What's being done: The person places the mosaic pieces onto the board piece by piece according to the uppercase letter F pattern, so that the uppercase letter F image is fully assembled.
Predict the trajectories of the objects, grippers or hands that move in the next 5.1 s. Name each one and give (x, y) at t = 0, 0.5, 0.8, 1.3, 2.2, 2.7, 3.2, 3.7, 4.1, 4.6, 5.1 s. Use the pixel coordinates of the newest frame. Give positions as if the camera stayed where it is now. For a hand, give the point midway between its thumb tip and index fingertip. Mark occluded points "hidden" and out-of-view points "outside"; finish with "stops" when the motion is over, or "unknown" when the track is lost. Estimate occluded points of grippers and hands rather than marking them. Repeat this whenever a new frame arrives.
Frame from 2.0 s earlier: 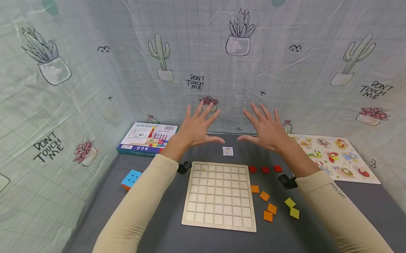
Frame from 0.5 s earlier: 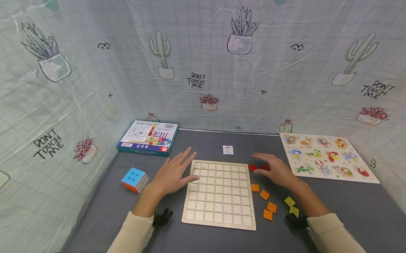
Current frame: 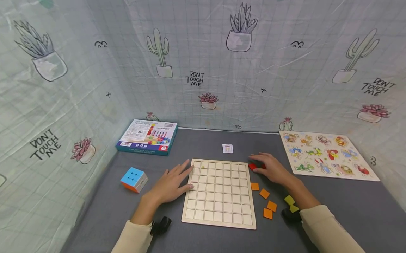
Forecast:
red square mosaic tile: (252, 167) (252, 167) (252, 166) (252, 164) (236, 165) (216, 169) (211, 172) stops
left hand: (192, 177) (191, 185) (191, 186) unknown
right hand: (250, 164) (251, 167) (252, 167) (252, 166) (236, 167) (215, 171) (209, 174) (209, 174) (210, 174) (210, 174) (215, 171)

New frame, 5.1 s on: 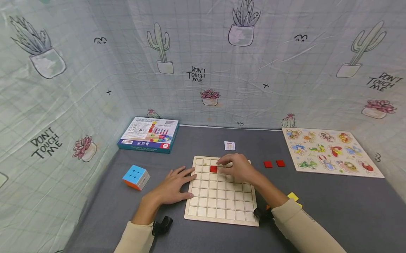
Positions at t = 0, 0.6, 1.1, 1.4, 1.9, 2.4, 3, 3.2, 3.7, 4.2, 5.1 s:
red square mosaic tile: (268, 164) (268, 164) (268, 164) (267, 164) (267, 163) (266, 159) (257, 163) (250, 164) (232, 163) (222, 169) (221, 169)
right hand: (217, 169) (254, 162) (264, 164) (265, 165) (266, 165) (265, 161) (256, 163) (250, 164) (231, 165) (220, 171) (219, 172)

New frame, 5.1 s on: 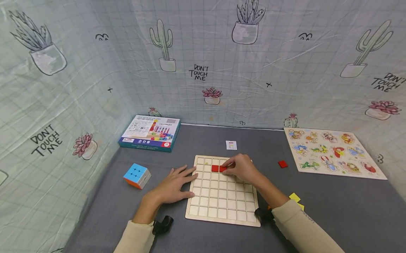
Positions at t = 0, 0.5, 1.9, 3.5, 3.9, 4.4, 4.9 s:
red square mosaic tile: (283, 164) (283, 164) (283, 164) (283, 164) (282, 164) (280, 167) (269, 167)
right hand: (221, 171) (221, 171) (223, 171) (278, 165) (279, 165) (276, 167) (267, 168)

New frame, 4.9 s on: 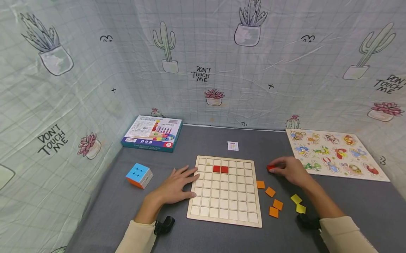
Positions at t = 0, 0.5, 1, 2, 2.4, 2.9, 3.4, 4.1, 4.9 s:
red square mosaic tile: (270, 167) (254, 168) (237, 170) (232, 170) stops
right hand: (268, 169) (253, 168) (236, 171) (230, 171) (231, 171) (231, 172) (231, 172) (244, 167) (257, 183)

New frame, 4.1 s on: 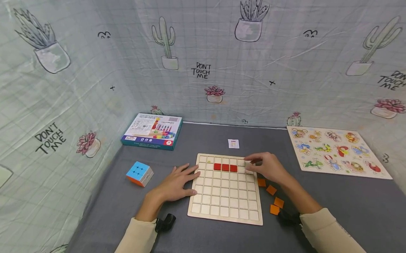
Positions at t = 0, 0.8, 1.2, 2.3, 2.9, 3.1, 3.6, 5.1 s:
orange square mosaic tile: (261, 183) (261, 183) (261, 182) (259, 167) (240, 173) (233, 173) (220, 174) (215, 174)
right hand: (245, 165) (258, 181) (259, 182) (257, 168) (239, 174) (232, 174) (218, 176) (215, 177)

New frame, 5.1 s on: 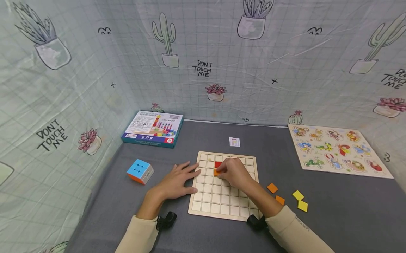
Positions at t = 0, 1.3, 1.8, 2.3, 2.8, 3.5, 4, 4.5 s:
orange square mosaic tile: (272, 188) (272, 188) (272, 188) (272, 188) (270, 187) (265, 175) (258, 172) (249, 172)
right hand: (216, 175) (248, 177) (268, 182) (270, 189) (270, 188) (266, 177) (259, 174) (249, 175)

